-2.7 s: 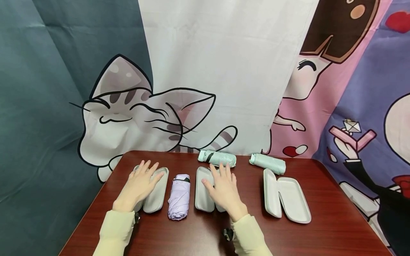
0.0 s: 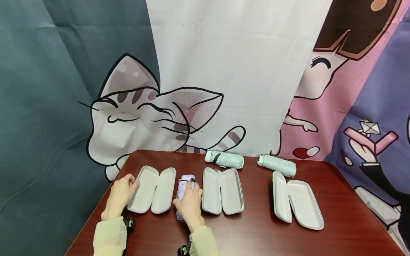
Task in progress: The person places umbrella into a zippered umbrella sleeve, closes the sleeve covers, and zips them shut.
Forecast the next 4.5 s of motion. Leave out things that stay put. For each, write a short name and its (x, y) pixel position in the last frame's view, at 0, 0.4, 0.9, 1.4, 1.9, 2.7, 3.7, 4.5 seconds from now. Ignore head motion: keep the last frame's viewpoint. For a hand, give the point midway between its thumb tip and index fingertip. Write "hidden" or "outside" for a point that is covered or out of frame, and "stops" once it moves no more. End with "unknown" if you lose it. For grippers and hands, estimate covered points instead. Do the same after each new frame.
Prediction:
folded lavender umbrella: (185, 198) (185, 197) (185, 193) (168, 192) stops
left hand: (135, 184) (135, 184) (135, 184) (136, 183) (136, 182) (136, 181) (138, 179) (143, 176)
right hand: (182, 192) (183, 191) (184, 186) (167, 184) (164, 184) (163, 184) (162, 184) (180, 182)

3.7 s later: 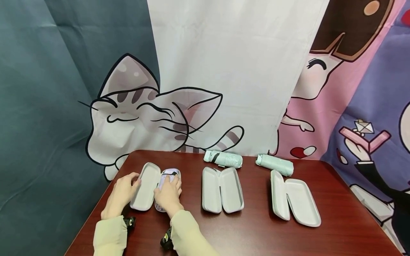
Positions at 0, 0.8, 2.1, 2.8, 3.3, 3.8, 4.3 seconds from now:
lavender zippered umbrella case: (155, 188) (156, 188) (163, 188) (165, 188) (168, 188) stops
left hand: (138, 179) (143, 175) (158, 176) (166, 177) (174, 181) stops
right hand: (162, 183) (180, 181) (179, 188) stops

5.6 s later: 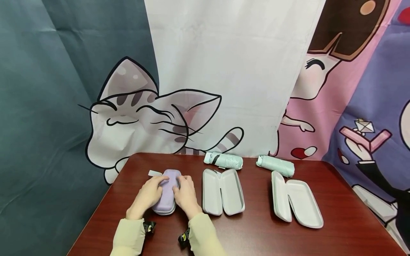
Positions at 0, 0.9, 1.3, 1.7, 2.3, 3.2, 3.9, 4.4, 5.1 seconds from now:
left hand: (162, 183) (156, 187) (155, 189) (151, 194) (141, 205) (137, 205) (135, 209) (137, 213) (138, 213)
right hand: (174, 183) (165, 196) (165, 199) (163, 199) (160, 200) (158, 200) (155, 201) (152, 199) (161, 195)

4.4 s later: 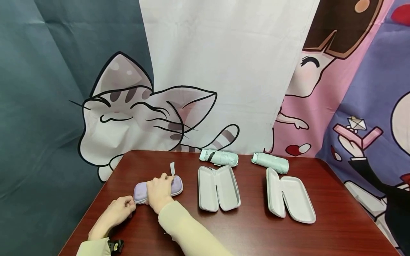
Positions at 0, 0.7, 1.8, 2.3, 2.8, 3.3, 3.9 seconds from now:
left hand: (131, 210) (132, 211) (140, 195) (142, 194) (146, 195) (146, 200) (146, 200)
right hand: (147, 197) (156, 192) (154, 191) (156, 191) (157, 189) (157, 189) (152, 185)

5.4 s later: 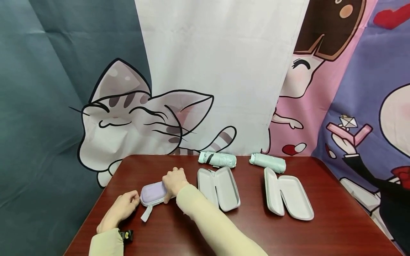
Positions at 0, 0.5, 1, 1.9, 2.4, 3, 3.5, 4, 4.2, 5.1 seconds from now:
left hand: (135, 204) (137, 203) (137, 201) (140, 196) (144, 190) (149, 186) (152, 185) (154, 184) (154, 184) (152, 175)
right hand: (164, 195) (162, 194) (166, 195) (164, 196) (164, 196) (165, 197) (164, 196) (163, 196) (163, 196) (177, 174)

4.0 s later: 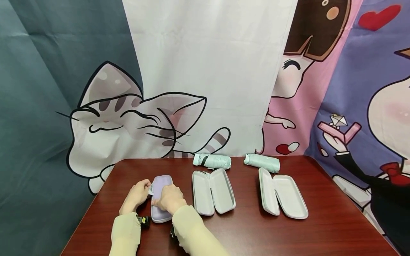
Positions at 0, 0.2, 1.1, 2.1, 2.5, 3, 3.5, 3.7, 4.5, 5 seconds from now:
folded mint umbrella with black strap: (212, 161) (212, 161) (212, 161) (212, 161) (212, 160) (212, 160) (213, 161) (212, 159) (212, 160) (218, 178)
left hand: (148, 188) (148, 188) (146, 179) (183, 173) (192, 181) (195, 187) stops
right hand: (158, 200) (157, 200) (171, 177) (202, 156) (210, 159) (210, 161) (211, 163) (211, 161) (212, 160) (219, 172)

